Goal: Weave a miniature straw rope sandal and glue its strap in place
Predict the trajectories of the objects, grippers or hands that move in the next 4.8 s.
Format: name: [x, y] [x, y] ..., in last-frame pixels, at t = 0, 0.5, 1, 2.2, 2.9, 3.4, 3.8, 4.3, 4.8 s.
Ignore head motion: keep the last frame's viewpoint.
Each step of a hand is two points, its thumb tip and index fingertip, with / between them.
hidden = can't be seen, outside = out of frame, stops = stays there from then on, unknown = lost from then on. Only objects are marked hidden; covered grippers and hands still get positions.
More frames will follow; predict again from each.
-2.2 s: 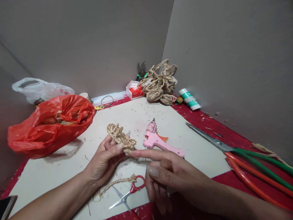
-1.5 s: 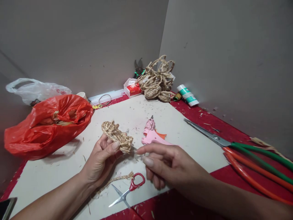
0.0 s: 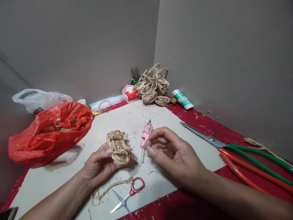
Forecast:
miniature woven straw sandal: [118, 148] [122, 162] [108, 160] [112, 157] [114, 156] stops
left hand: [113, 150]/[123, 136] [117, 169]/[130, 143] [109, 150]/[121, 147] [103, 133]/[106, 131] [95, 133]/[97, 136] [106, 144]/[100, 129] [93, 135]/[105, 134] [106, 139]/[108, 133] [101, 136]/[101, 130]
right hand: [146, 148]/[149, 142] [138, 150]/[137, 125] [118, 136]/[124, 118] [113, 129]/[115, 123] [116, 135]/[113, 119] [118, 134]/[115, 119] [123, 124]/[119, 125] [126, 127]/[123, 120] [126, 126]/[123, 117]

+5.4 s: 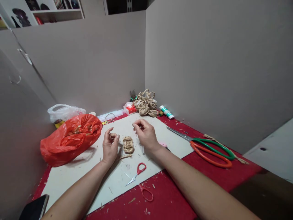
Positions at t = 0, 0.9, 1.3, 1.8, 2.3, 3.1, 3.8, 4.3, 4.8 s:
miniature woven straw sandal: [128, 145] [128, 145] [128, 145] [128, 145] [128, 145] [127, 148] [120, 135] [117, 133] [119, 134]
left hand: [118, 135]/[114, 129] [116, 135]/[117, 132] [120, 136]/[119, 131] [119, 138]/[119, 132] [117, 135]/[117, 133] [126, 143]/[124, 132] [119, 136]/[116, 129] [116, 135]/[111, 128] [119, 135]/[114, 129]
right hand: [134, 124]/[134, 127] [121, 138]/[124, 142] [137, 121]/[143, 131] [130, 136]/[139, 142] [132, 136]/[135, 134] [130, 142]/[130, 144] [130, 134]/[126, 128] [128, 143]/[122, 121] [127, 143]/[120, 125]

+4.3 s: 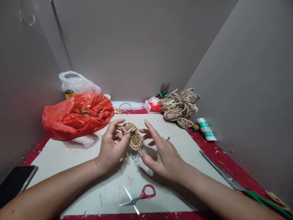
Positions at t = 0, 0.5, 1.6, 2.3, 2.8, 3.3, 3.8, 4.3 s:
miniature woven straw sandal: [133, 136] [135, 138] [131, 139] [136, 150] [137, 147] stops
left hand: [129, 134]/[124, 122] [133, 136]/[127, 124] [131, 134]/[127, 128] [137, 143]/[133, 133] [137, 142]/[133, 132] [135, 141]/[131, 132] stops
right hand: [141, 151]/[144, 120] [139, 149]/[140, 124] [142, 153]/[137, 136] [141, 145]/[137, 127] [151, 137]/[147, 127] [149, 136]/[152, 140] [143, 142]/[148, 146] [152, 127]/[159, 141]

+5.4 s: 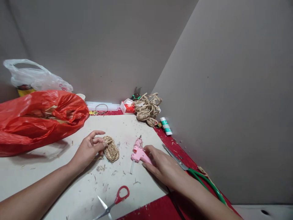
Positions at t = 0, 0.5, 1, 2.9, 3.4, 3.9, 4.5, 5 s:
pink hot glue gun: [140, 153] [151, 147] [158, 143] hidden hidden [150, 151] hidden hidden
left hand: [109, 143]/[105, 135] [110, 143]/[106, 135] [110, 144]/[106, 135] [110, 150]/[110, 137] [110, 149]/[109, 137] [108, 150]/[108, 137] [108, 153]/[109, 137] [108, 154]/[110, 137]
right hand: [145, 161]/[145, 155] [156, 147]/[154, 143] [147, 148]/[143, 152] unknown

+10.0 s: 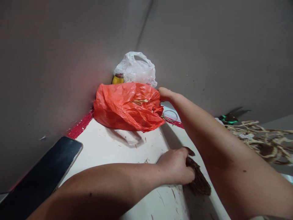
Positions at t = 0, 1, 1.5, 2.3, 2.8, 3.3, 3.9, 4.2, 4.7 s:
miniature woven straw sandal: [198, 177] [198, 177] [197, 175] [198, 177] [203, 176] [209, 176] [220, 184] [221, 186] [217, 187]
small silvery bead: hidden hidden hidden [165, 89] [225, 139] [222, 155] [237, 167] [230, 170] [222, 173]
left hand: [192, 171]/[194, 156] [189, 168]/[194, 157] [189, 168]/[194, 158] [191, 170]/[195, 155] [200, 169]/[203, 156] [212, 172]/[204, 156] [228, 179]/[210, 157] [222, 182]/[211, 159] [220, 181]/[204, 152]

